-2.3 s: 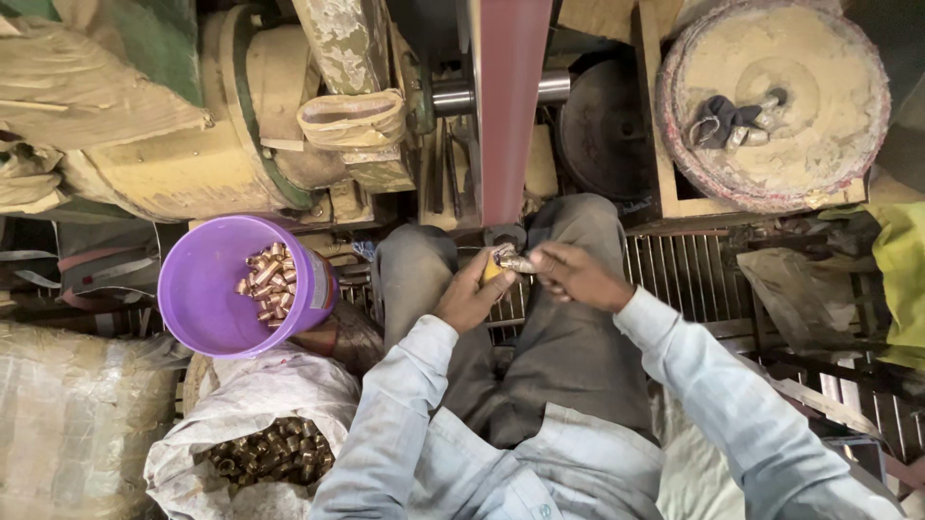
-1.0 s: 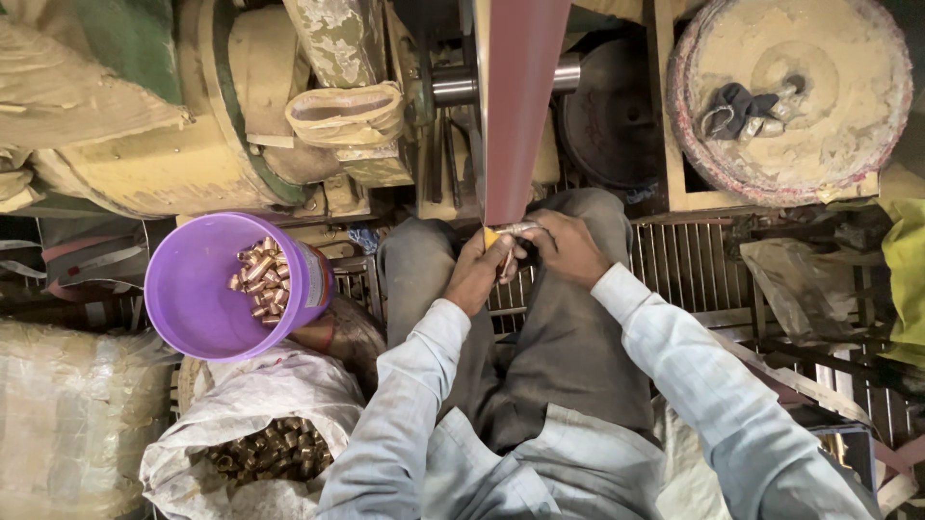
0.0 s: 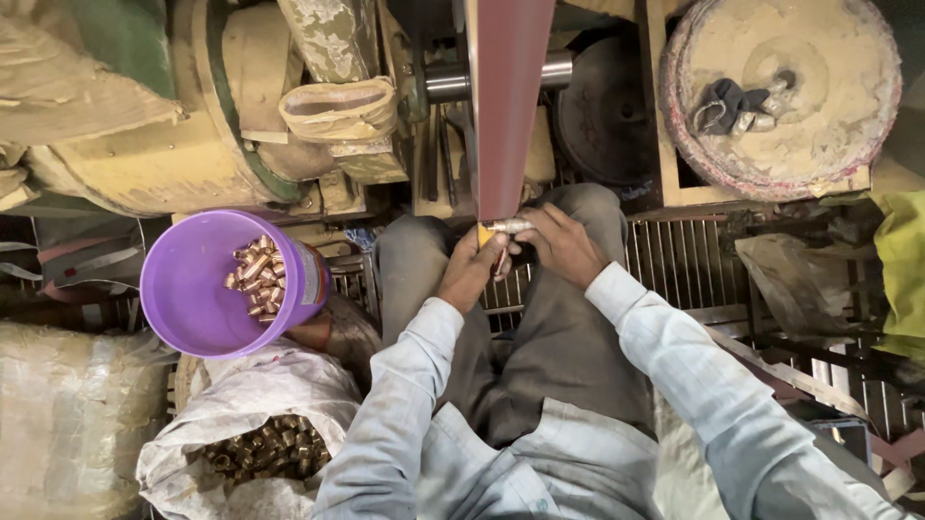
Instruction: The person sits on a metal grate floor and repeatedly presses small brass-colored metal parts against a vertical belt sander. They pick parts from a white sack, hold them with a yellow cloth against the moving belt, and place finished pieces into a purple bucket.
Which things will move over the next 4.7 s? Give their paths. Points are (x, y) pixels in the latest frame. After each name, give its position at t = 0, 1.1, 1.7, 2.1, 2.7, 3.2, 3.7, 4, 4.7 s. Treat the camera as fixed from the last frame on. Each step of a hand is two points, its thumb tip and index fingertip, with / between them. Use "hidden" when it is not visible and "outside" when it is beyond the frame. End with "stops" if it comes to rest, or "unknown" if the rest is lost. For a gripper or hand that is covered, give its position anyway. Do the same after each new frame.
tape-wrapped holder tool: (520, 225) (519, 225) (523, 241) (518, 226) (519, 223) (522, 222) (528, 243) (519, 225) (517, 227)
yellow cloth pad: (484, 234) (485, 234) (485, 248) (487, 236) (488, 232) (489, 230) (490, 254) (488, 237) (488, 233)
small brass part: (500, 227) (501, 228) (499, 240) (500, 229) (502, 226) (505, 224) (504, 246) (499, 228) (501, 227)
left hand: (502, 236)/(512, 233) (502, 236)/(512, 230) (505, 252)/(513, 236) (505, 237)/(513, 234) (505, 233)/(514, 230) (506, 233)/(521, 226) (507, 257)/(512, 237) (505, 240)/(514, 232) (505, 235)/(516, 232)
right hand: (524, 231)/(519, 215) (523, 211)/(526, 236) (526, 250)/(522, 227) (527, 232)/(524, 222) (524, 218)/(528, 219) (524, 210)/(528, 233) (533, 249)/(531, 238) (526, 236)/(519, 219) (524, 220)/(532, 230)

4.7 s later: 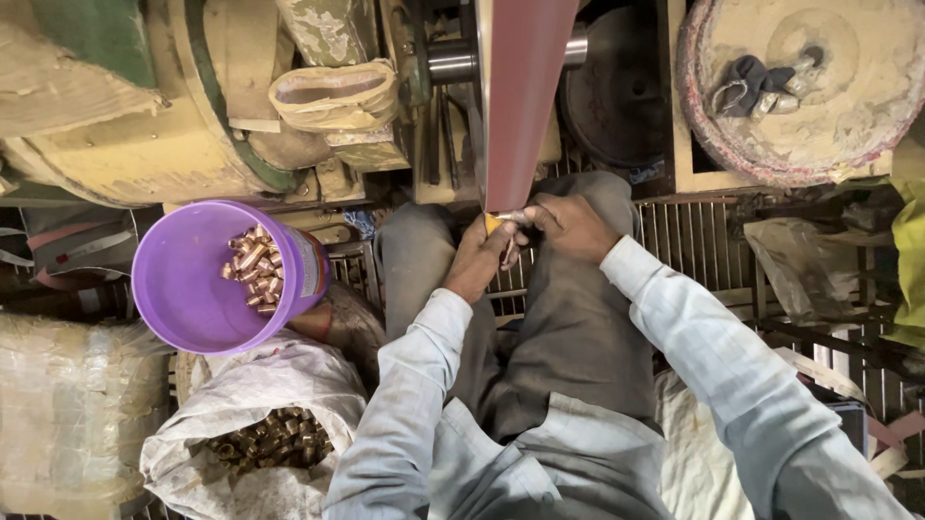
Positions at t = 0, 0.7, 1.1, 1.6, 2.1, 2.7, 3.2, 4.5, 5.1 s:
tape-wrapped holder tool: (522, 217) (482, 350) (405, 390) (394, 351) (419, 357) (421, 383) (410, 399) (455, 409) (459, 406)
yellow cloth pad: (491, 222) (445, 364) (352, 395) (186, 356) (122, 414) (217, 418) (271, 420) (401, 422) (392, 417)
small brass part: (504, 217) (453, 347) (370, 381) hidden hidden hidden hidden hidden hidden
left hand: (509, 225)/(520, 222) (433, 354)/(456, 316) (365, 385)/(379, 387) (189, 344)/(194, 331) (123, 401)/(130, 390) (303, 399)/(279, 399) (282, 411)/(256, 407) (445, 412)/(429, 391) (420, 405)/(425, 376)
right hand: (529, 209)/(537, 219) (485, 367)/(487, 344) (401, 406)/(415, 399) (395, 366)/(386, 347) (416, 375)/(414, 347) (418, 400)/(415, 371) (408, 418)/(402, 390) (469, 422)/(460, 391) (461, 428)/(461, 394)

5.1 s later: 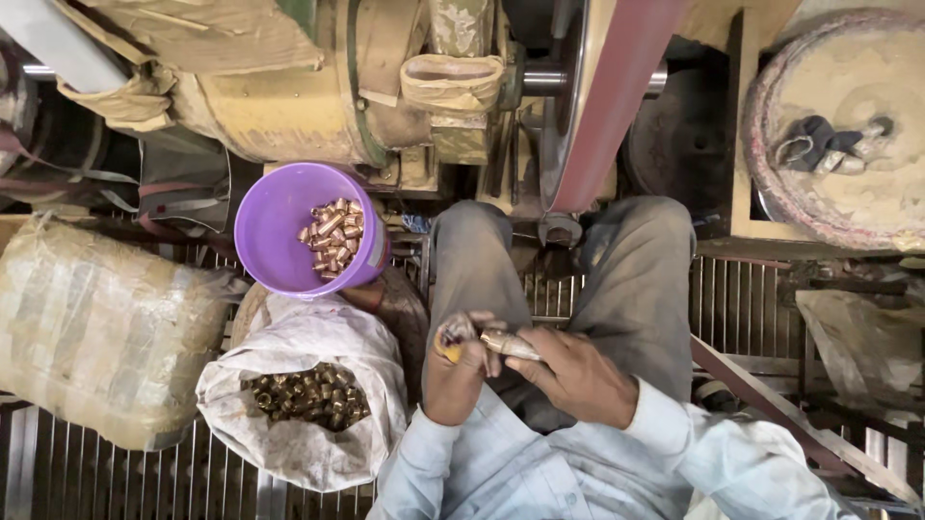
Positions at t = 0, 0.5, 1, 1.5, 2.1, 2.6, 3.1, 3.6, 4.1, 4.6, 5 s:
tape-wrapped holder tool: (516, 347) (533, 337) (544, 320) (579, 316) (592, 236) (590, 207) (589, 204) (591, 207) (593, 264) (598, 236) (590, 207)
yellow cloth pad: (449, 348) (492, 322) (500, 309) (512, 310) (552, 237) (551, 215) (551, 212) (552, 212) (548, 259) (549, 231) (550, 211)
small brass part: (491, 338) (520, 333) (526, 311) (553, 312) (570, 234) (568, 207) (567, 206) (570, 207) (571, 260) (571, 231) (570, 207)
left hand: (478, 341)/(485, 320) (511, 315)/(522, 330) (515, 294)/(522, 309) (524, 315)/(529, 301) (566, 247)/(574, 237) (569, 216)/(579, 217) (567, 214)/(576, 217) (570, 214)/(581, 216) (568, 272)/(568, 241) (568, 241)/(572, 223) (568, 211)/(577, 215)
right hand: (515, 366)/(519, 338) (528, 351)/(547, 333) (529, 321)/(534, 330) (577, 332)/(580, 311) (596, 244)/(594, 223) (594, 213)/(593, 199) (594, 211)/(590, 198) (591, 211)/(589, 204) (599, 278)/(604, 250) (600, 244)/(595, 226) (594, 211)/(592, 205)

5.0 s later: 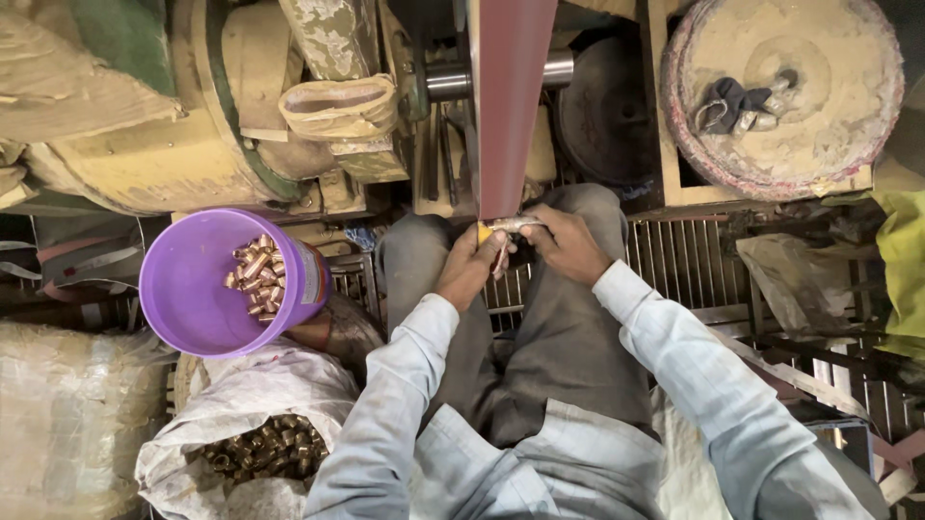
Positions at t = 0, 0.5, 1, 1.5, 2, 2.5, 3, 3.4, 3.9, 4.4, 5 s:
right hand: (526, 226)/(524, 219) (522, 221)/(520, 223) (529, 233)/(524, 221) (525, 230)/(521, 210) (523, 225)/(520, 215) (523, 212)/(529, 234) (528, 222)/(529, 230) (527, 231)/(520, 213) (524, 222)/(524, 215) (521, 210)/(528, 234) (521, 203)/(538, 232)

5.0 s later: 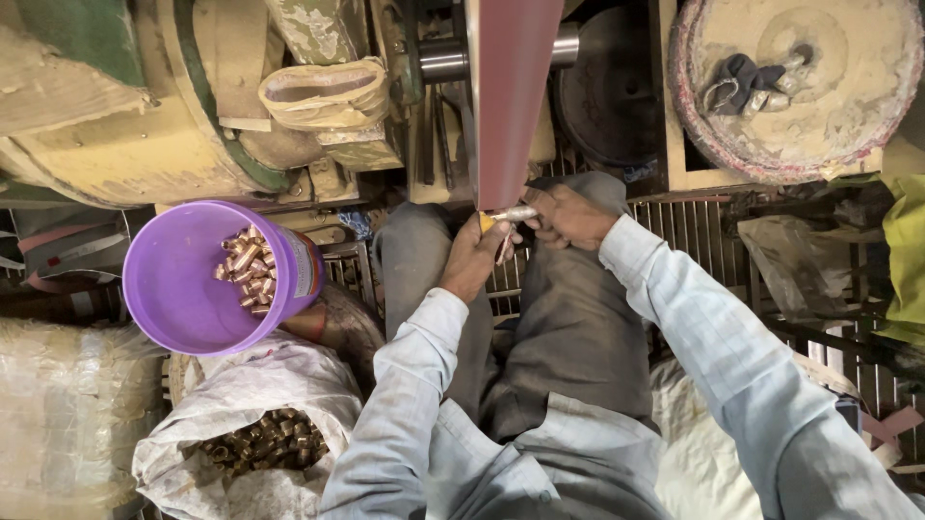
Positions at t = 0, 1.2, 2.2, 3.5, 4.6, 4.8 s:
tape-wrapped holder tool: (522, 212) (483, 397) (494, 334) (498, 277) (394, 369) (404, 381)
yellow cloth pad: (486, 222) (422, 400) (447, 341) (460, 275) (172, 388) hidden
small brass part: (502, 215) (447, 393) (469, 334) (478, 273) hidden hidden
left hand: (505, 223)/(516, 220) (423, 415)/(458, 373) (470, 352)/(473, 318) (477, 271)/(491, 264) (160, 372)/(201, 358) (120, 347)/(135, 344)
right hand: (523, 194)/(540, 223) (487, 369)/(512, 416) (502, 347)/(503, 320) (513, 274)/(526, 292) (405, 389)/(400, 361) (413, 395)/(409, 367)

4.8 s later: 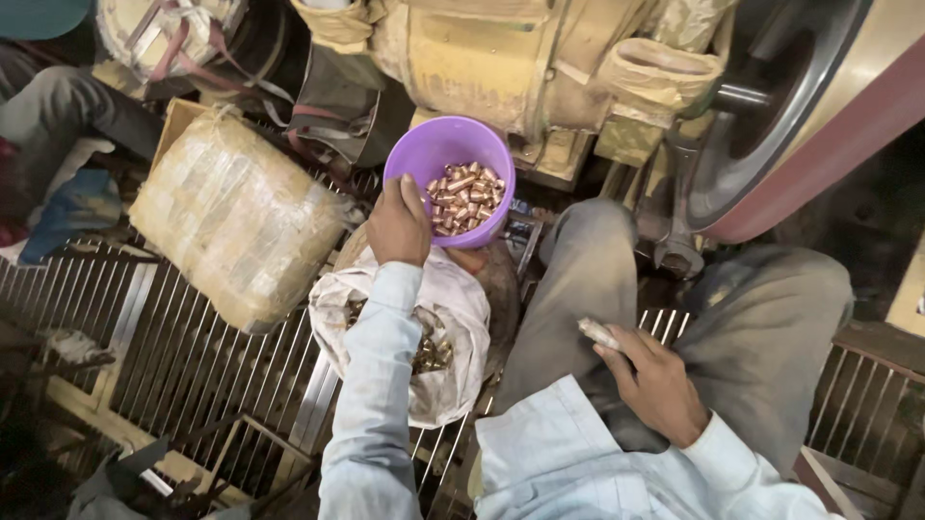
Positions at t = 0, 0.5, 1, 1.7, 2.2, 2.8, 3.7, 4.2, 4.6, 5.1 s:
tape-wrapped holder tool: (600, 334) (601, 348) (606, 353) (608, 352) (612, 347) (628, 349) (675, 369) stops
yellow cloth pad: hidden hidden hidden hidden hidden (571, 347) (614, 359) (620, 355) (617, 353) hidden
small brass part: hidden hidden hidden hidden hidden (592, 337) (646, 357) (650, 353) (648, 353) (655, 356)
left hand: (409, 179)/(408, 185) (377, 191)/(388, 199) (444, 315)/(427, 302) (449, 300)/(438, 306) (434, 319)/(439, 323) (591, 352)/(586, 329) (646, 372)/(656, 349) (651, 368)/(657, 342) (639, 366)/(654, 346) (648, 362)/(663, 346)
right hand: (603, 349)/(611, 326) (604, 363)/(607, 339) (604, 367)/(602, 343) (606, 364)/(608, 341) (612, 360)/(615, 339) (631, 369)/(633, 343) (698, 392)/(695, 357) (705, 395)/(692, 353) (675, 390)/(685, 358) (678, 376)/(670, 389)

